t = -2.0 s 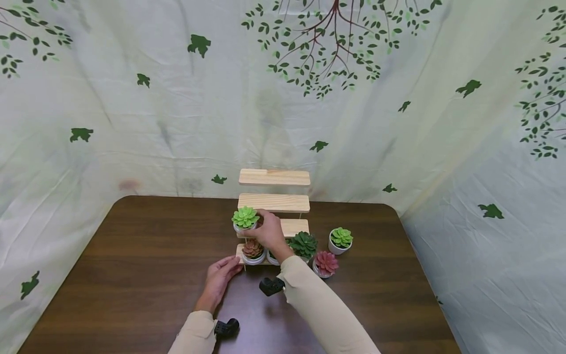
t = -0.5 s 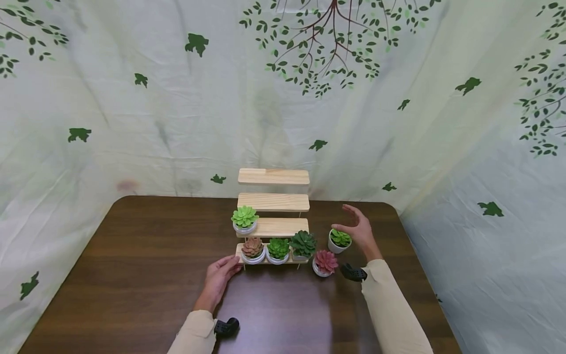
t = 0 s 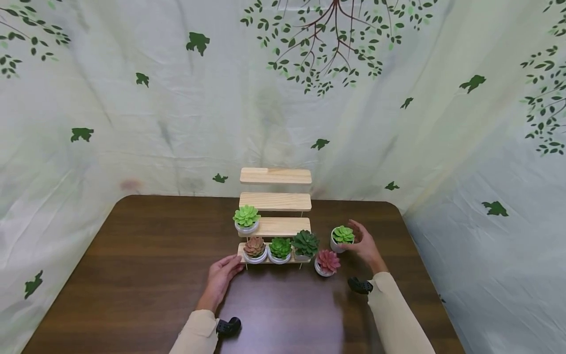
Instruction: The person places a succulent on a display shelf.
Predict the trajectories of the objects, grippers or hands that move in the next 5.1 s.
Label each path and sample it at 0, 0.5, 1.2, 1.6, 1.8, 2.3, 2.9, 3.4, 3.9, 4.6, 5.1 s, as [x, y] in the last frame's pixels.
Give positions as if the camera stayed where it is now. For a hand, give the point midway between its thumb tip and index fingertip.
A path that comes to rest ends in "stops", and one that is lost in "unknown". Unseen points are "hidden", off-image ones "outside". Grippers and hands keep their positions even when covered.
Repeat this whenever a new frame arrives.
green succulent in smooth white pot: [342, 238] [342, 237] [344, 224] [339, 208] [334, 204] [313, 199] [290, 203] [278, 208] [275, 215] stops
right hand: [336, 232] [335, 238] [339, 223] [333, 207] [327, 202] [306, 197] [282, 202] [270, 208] [266, 217] stops

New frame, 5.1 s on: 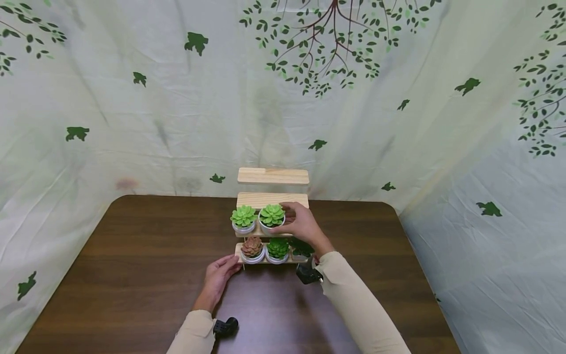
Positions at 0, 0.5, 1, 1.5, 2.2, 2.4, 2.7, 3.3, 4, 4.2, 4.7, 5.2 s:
pink-red succulent in white pot: [323, 263] [323, 263] [323, 263] [325, 262] [325, 261] [325, 259] [329, 250] [330, 223] [313, 214] [309, 215] [303, 216] [299, 217]
right hand: [268, 217] [298, 214] [316, 239] [315, 262] [314, 264] [314, 263] [318, 252] [318, 226] [305, 218] [300, 219] [295, 219] [292, 220]

